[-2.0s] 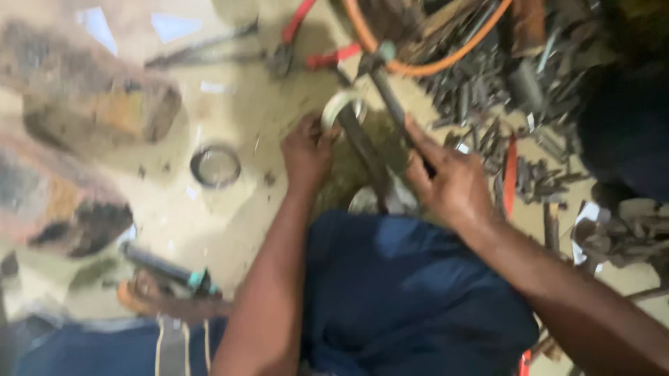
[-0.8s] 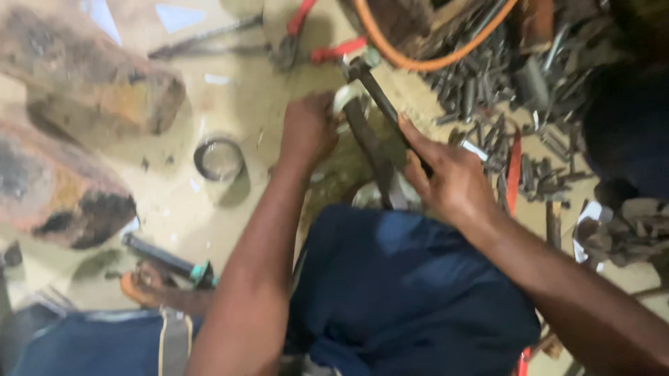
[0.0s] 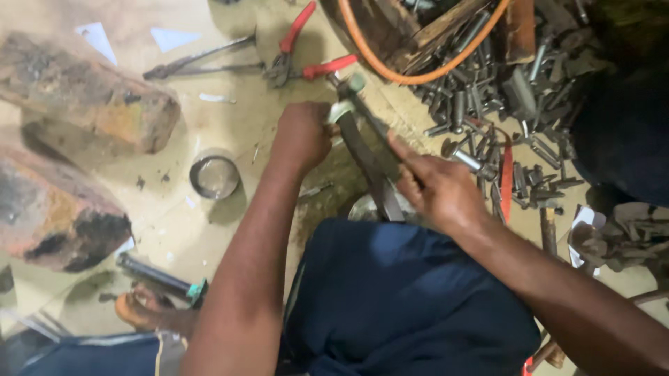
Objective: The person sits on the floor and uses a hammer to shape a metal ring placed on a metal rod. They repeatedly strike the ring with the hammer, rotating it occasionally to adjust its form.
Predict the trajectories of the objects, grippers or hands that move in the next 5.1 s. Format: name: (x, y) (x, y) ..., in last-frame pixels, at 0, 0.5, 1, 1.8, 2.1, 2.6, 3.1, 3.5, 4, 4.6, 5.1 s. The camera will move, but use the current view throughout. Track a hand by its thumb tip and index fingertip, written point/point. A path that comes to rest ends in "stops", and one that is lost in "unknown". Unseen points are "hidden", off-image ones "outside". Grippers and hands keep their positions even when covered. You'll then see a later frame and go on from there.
small dark-handled hammer: (377, 126) (378, 125) (382, 126) (388, 118) (381, 122) (380, 126) (378, 131) (388, 118) (378, 128) (384, 118) (381, 120)

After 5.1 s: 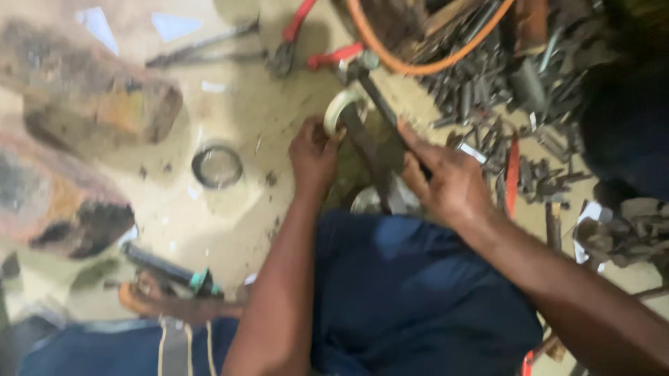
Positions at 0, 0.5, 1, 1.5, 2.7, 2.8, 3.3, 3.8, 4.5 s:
left hand: (340, 135)/(329, 119) (340, 120)/(336, 97) (344, 120)/(338, 100) (342, 123)/(334, 103) (336, 133)/(324, 115) (334, 132)/(322, 114) (338, 133)/(326, 115) (349, 120)/(342, 101) (341, 121)/(333, 100)
right hand: (404, 166)/(399, 123) (409, 163)/(402, 123) (406, 165)/(402, 122) (412, 156)/(407, 117) (413, 157)/(411, 113) (407, 163)/(402, 121) (407, 166)/(399, 123) (412, 163)/(408, 120) (413, 158)/(409, 117)

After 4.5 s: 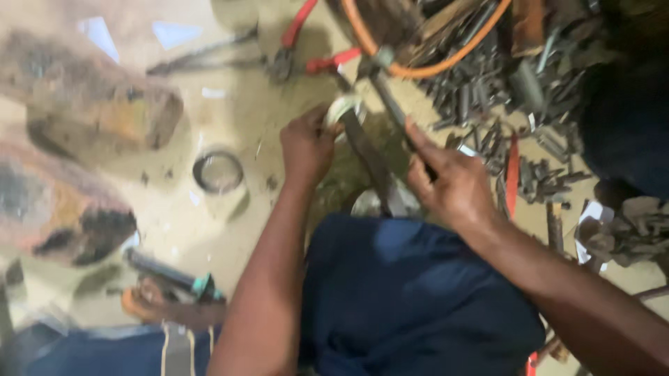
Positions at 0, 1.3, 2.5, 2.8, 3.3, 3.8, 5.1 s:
small dark-handled hammer: (395, 111) (386, 124) (395, 116) (386, 117) (388, 118) (376, 136) (386, 116)
right hand: (411, 162)/(407, 121) (410, 169)/(401, 129) (413, 167)/(408, 125) (407, 171)/(400, 127) (409, 172)/(398, 132) (403, 174)/(392, 133) (407, 165)/(402, 125)

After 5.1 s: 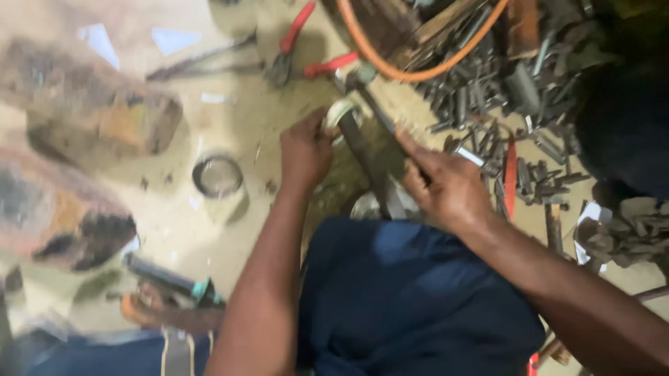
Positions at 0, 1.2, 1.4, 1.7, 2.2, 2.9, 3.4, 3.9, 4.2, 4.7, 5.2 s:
small dark-handled hammer: (384, 119) (389, 116) (378, 130) (381, 127) (377, 131) (382, 127) (385, 122) (382, 124) (384, 120) (382, 124) (378, 130)
left hand: (334, 132)/(328, 110) (331, 139)/(322, 121) (335, 140)/(326, 116) (345, 127)/(336, 105) (341, 129)/(333, 104) (342, 129)/(334, 108) (336, 132)/(327, 115) (335, 135)/(327, 117) (334, 132)/(321, 117) (333, 136)/(321, 118) (333, 138)/(323, 122)

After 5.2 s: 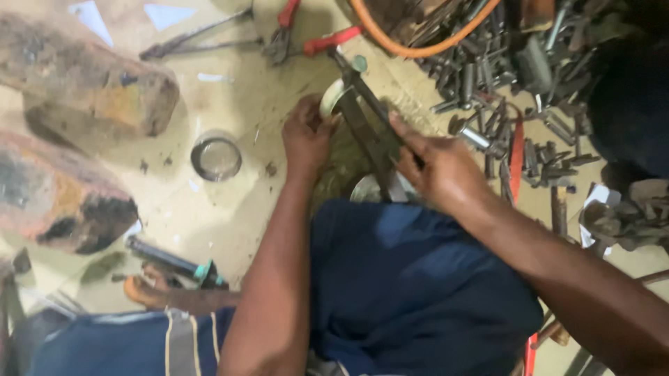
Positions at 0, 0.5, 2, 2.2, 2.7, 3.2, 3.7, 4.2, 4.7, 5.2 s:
silver metal ring: (336, 99) (335, 99) (337, 97) (337, 90) (313, 116) (292, 363) (268, 373) (280, 358) outside outside
small dark-handled hammer: (378, 109) (380, 110) (384, 106) (400, 99) (431, 142) (411, 150) stops
left hand: (334, 118)/(323, 102) (333, 124)/(324, 106) (332, 120)/(325, 106) (326, 119)/(319, 100) (261, 143)/(266, 103) outside/(236, 319) outside/(214, 347) outside/(224, 349) outside outside/(264, 362)
right hand: (405, 155)/(398, 113) (406, 154)/(399, 112) (406, 156)/(396, 112) (421, 147)/(417, 106) (431, 157)/(427, 125) (351, 370)/(325, 319) (329, 351)/(306, 312) (335, 345)/(318, 303) outside/(276, 367) outside/(265, 373)

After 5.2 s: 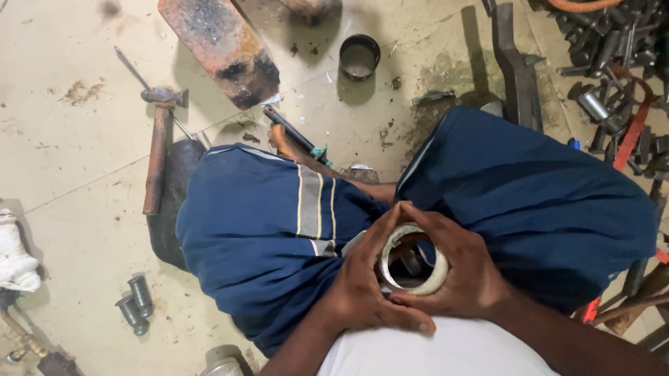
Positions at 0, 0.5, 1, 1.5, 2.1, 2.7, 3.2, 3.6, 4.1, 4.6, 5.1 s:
silver metal ring: (413, 260) (404, 260) (417, 260) (408, 252) (397, 251) (394, 253) (454, 215) (504, 10) (492, 20) stops
small dark-handled hammer: (534, 92) (534, 92) (534, 92) (534, 92) (534, 92) (534, 92) (534, 92) (534, 92) (543, 90) outside (547, 22)
left hand: (430, 331)/(399, 200) (412, 295)/(403, 231) (417, 300)/(420, 227) (412, 288)/(420, 224) (393, 292)/(401, 211) (373, 230)/(393, 246) (447, 235)/(437, 187) (470, 37)/outside (488, 39)/(497, 7) (479, 33)/(498, 2) (490, 33)/(492, 12)
right hand: (395, 299)/(405, 202) (391, 288)/(402, 202) (411, 293)/(416, 187) (434, 281)/(409, 207) (418, 284)/(408, 212) (426, 254)/(419, 214) (482, 207)/(482, 180) (572, 121)/(580, 96) (551, 126)/(558, 102) (598, 71)/(623, 21) (568, 94)/(573, 32)

